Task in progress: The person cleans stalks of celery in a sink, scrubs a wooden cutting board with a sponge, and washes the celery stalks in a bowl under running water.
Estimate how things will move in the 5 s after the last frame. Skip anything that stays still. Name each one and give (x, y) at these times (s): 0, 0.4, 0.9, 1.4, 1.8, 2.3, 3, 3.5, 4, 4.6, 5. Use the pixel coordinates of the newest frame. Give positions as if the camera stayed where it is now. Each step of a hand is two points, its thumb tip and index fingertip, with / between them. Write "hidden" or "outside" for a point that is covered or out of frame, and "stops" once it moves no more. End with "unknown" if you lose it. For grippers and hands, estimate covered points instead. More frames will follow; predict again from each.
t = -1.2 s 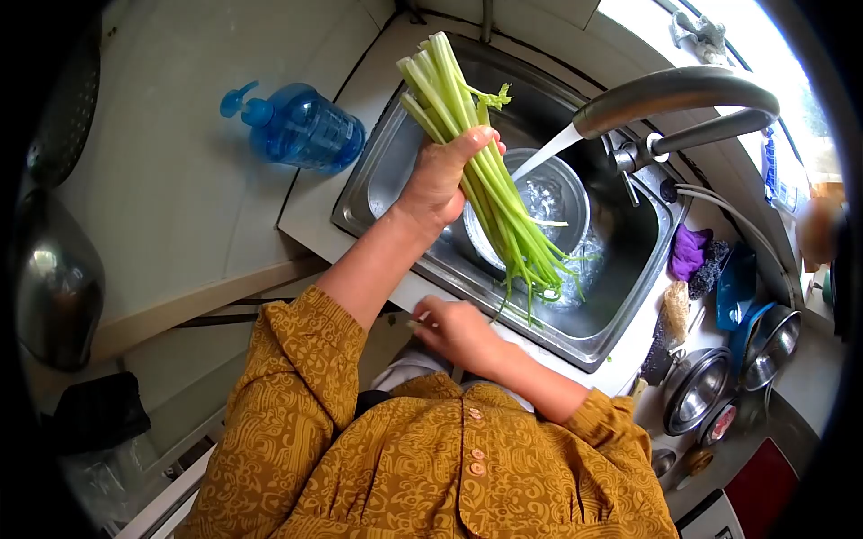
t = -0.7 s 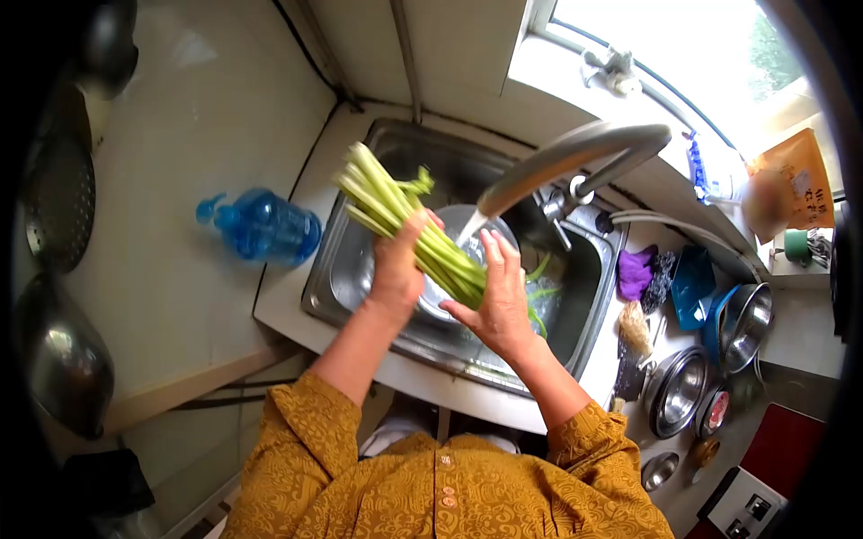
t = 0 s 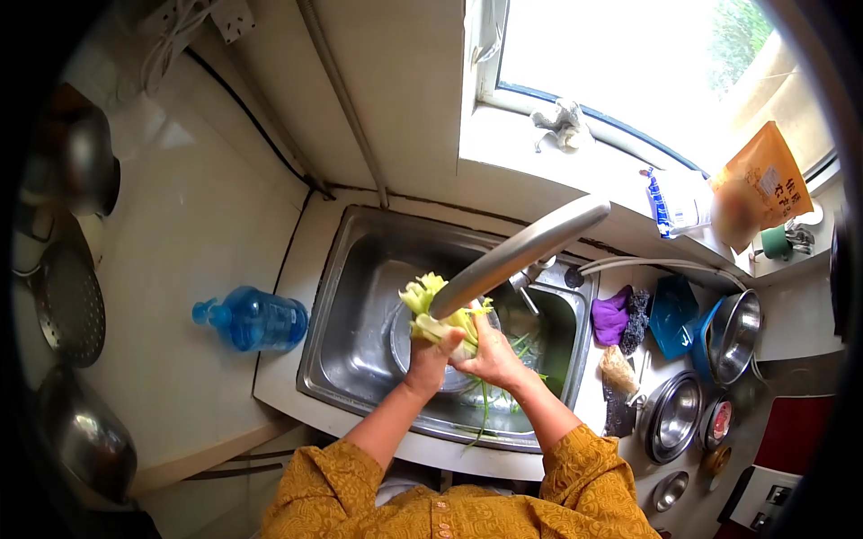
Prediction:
bunch of celery stalks: (456, 323) (455, 319) (460, 310) (415, 298) (412, 342) (377, 333) (378, 344) (479, 329) (453, 322) (446, 326) (443, 323)
left hand: (461, 329)/(450, 299) (464, 307)/(435, 265) (399, 290)/(426, 240) (382, 279)/(368, 256) (408, 340)/(394, 320) (402, 326)/(383, 310) (361, 325)/(322, 293) (479, 339)/(471, 309) (465, 347)/(453, 315) (459, 344)/(452, 322) (402, 310)/(427, 299)
right hand: (452, 355)/(470, 294) (464, 354)/(463, 321) (464, 348)/(464, 323) (398, 295)/(397, 273) (412, 365)/(419, 340) (424, 353)/(438, 315) (435, 367)/(439, 351) (462, 374)/(500, 296) (443, 324)/(440, 303) (433, 336)/(434, 298) (418, 326)/(438, 272)

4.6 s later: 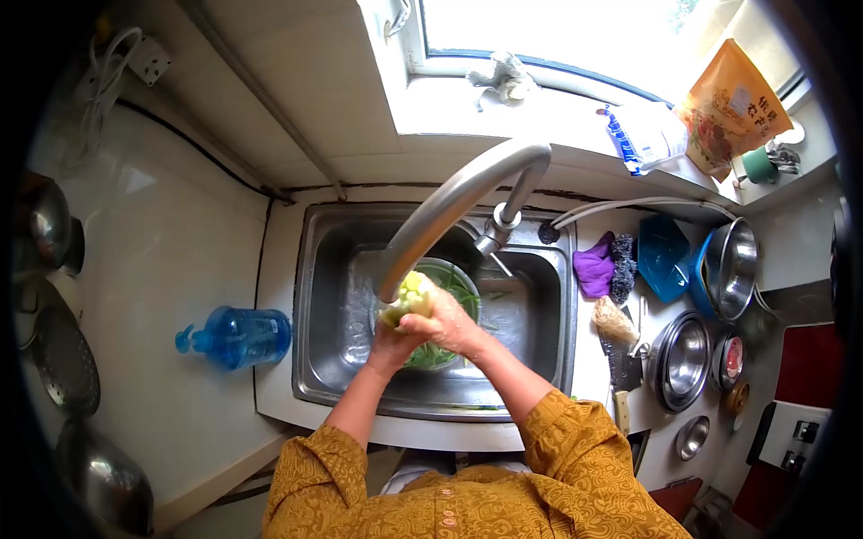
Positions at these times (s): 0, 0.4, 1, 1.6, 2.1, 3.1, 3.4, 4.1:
bunch of celery stalks: (415, 307) (412, 305) (409, 305) (397, 314) (350, 323) (404, 388) (335, 431) (284, 437)
left hand: (436, 323)/(424, 301) (370, 299)/(394, 284) (409, 311)/(401, 291) (414, 319)/(400, 297) (344, 309)/(313, 282) (418, 378)/(367, 337) (351, 418)/(303, 377) (263, 435)/(234, 376)
right hand: (398, 320)/(395, 282) (382, 313)/(394, 254) (404, 327)/(411, 284) (409, 355)/(419, 292) (508, 270)/(494, 283) (610, 408)/(596, 403) (617, 459)/(610, 453) (569, 538)/(565, 534)

